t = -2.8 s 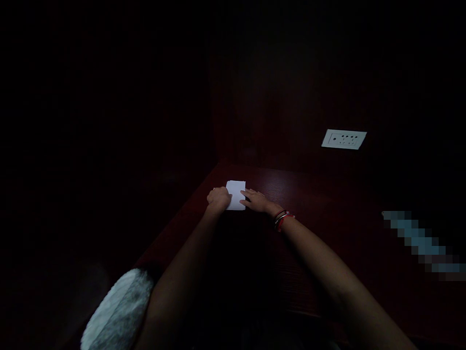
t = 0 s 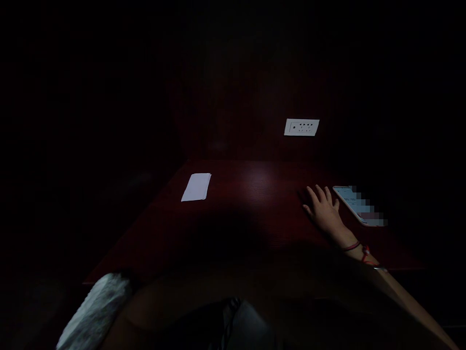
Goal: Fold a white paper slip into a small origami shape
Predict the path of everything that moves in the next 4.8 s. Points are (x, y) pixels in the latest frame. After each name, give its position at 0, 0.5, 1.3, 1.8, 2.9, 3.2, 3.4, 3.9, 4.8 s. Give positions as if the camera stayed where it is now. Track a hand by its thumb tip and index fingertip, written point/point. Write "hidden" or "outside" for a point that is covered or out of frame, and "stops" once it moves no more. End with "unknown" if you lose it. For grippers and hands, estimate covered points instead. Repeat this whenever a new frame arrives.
stack of white paper slips: (197, 187) (197, 187) (201, 187) (221, 188) (259, 188) (260, 188) (259, 186) (258, 181) (255, 188)
right hand: (306, 204)/(309, 187) (265, 191)/(264, 181) (211, 181)/(211, 180) (232, 188)/(232, 182) (275, 185)/(275, 183) (274, 186)/(274, 184) (270, 189)/(270, 186) (268, 194)/(265, 186) (270, 190)/(270, 193)

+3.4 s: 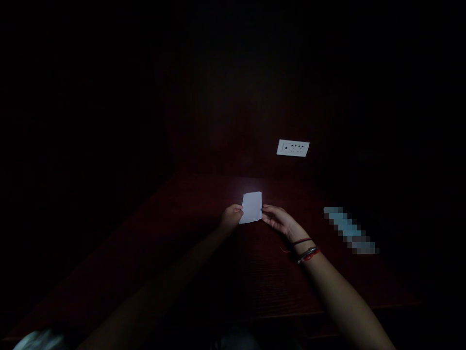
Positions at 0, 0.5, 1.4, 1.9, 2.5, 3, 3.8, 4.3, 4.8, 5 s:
stack of white paper slips: (251, 207) (251, 202) (247, 209) (246, 211) (231, 206) (198, 208) stops
single white paper slip: hidden hidden (253, 205) (249, 211) (255, 206) (252, 227) (251, 229) (252, 232) stops
left hand: (243, 213)/(246, 209) (243, 205)/(243, 202) (242, 207)/(242, 206) (242, 206)/(243, 205) (225, 204)/(226, 201) (218, 207)/(217, 195) (242, 226)/(241, 216) (241, 227)/(240, 209) (233, 219)/(236, 211) (230, 217)/(233, 214)
right hand: (263, 211)/(262, 208) (261, 217)/(257, 207) (263, 212)/(263, 215) (258, 216)/(258, 218) (264, 211)/(264, 215) (261, 230)/(258, 221) (250, 213)/(248, 209) (250, 221)/(240, 217) (251, 222)/(241, 220) (251, 222)/(241, 222)

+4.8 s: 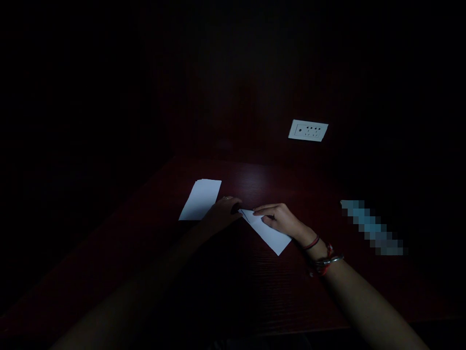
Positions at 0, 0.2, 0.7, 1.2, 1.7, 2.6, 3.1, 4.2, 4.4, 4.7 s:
left hand: (242, 214)/(245, 203) (238, 212)/(242, 208) (239, 212)/(244, 215) (242, 215)/(247, 217) (242, 216)/(248, 217) (234, 218)/(250, 212) (229, 223)/(246, 214) (233, 224)/(247, 219) stops
right hand: (265, 219)/(253, 217) (265, 219)/(253, 218) (267, 222)/(255, 223) (267, 221)/(260, 224) (267, 223)/(259, 226) (269, 222)/(259, 227) (270, 224)/(260, 229) (268, 224)/(257, 230) (270, 224)/(260, 228) (284, 221)/(277, 226)

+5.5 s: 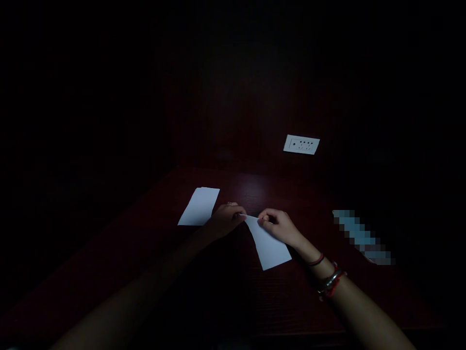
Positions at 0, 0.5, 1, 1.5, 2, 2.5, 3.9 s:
single white paper slip: (269, 243) (266, 243) (272, 253) (262, 235) (242, 241) (242, 242) (241, 247)
left hand: (246, 216)/(247, 220) (246, 214)/(247, 220) (249, 220)/(253, 225) (252, 214)/(254, 218) (246, 229)/(248, 228) (242, 237)/(249, 234) (244, 236)/(251, 232)
right hand: (262, 222)/(258, 223) (271, 224)/(270, 226) (265, 226)/(262, 229) (269, 213)/(269, 216) (263, 225)/(259, 215) (263, 232)/(255, 224) (260, 247)/(252, 248)

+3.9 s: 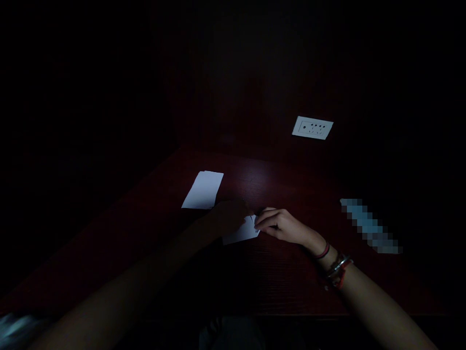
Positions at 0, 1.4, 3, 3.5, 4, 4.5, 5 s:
single white paper slip: (242, 230) (249, 230) (249, 230) (252, 243) (249, 238) (244, 231) (251, 238)
left hand: (246, 220)/(254, 216) (248, 227)/(255, 219) (246, 223)/(253, 222) (255, 222)/(257, 217) (257, 218)/(257, 219) (254, 208)/(255, 213) (254, 212)/(257, 216)
right hand: (263, 231)/(254, 232) (274, 227)/(258, 226) (278, 220)/(267, 223) (265, 220)/(261, 216) (265, 219)/(262, 219) (277, 211)/(276, 213) (272, 210)/(270, 215)

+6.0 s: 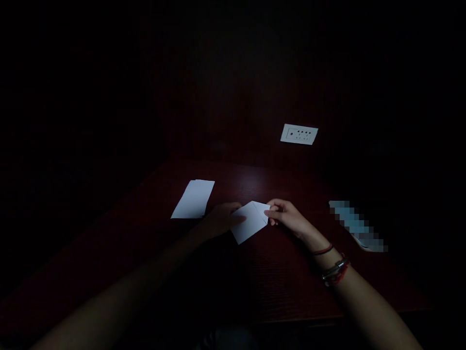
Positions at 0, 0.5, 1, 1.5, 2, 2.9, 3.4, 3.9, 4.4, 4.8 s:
single white paper slip: (250, 221) (247, 222) (251, 231) (255, 230) (254, 234) (250, 237) stops
left hand: (246, 216)/(245, 216) (239, 215)/(244, 211) (248, 216)/(250, 199) (243, 224)/(244, 217) (241, 221)/(240, 216) (231, 217)/(236, 220) (225, 219)/(236, 220) (234, 232)/(235, 228) stops
right hand: (266, 214)/(266, 213) (265, 232)/(258, 204) (262, 228)/(256, 217) (265, 222)/(258, 220) (264, 228)/(249, 224) (259, 233)/(243, 230) (256, 234)/(240, 232) (256, 234)/(241, 232) (257, 233)/(242, 232) (260, 233)/(243, 234)

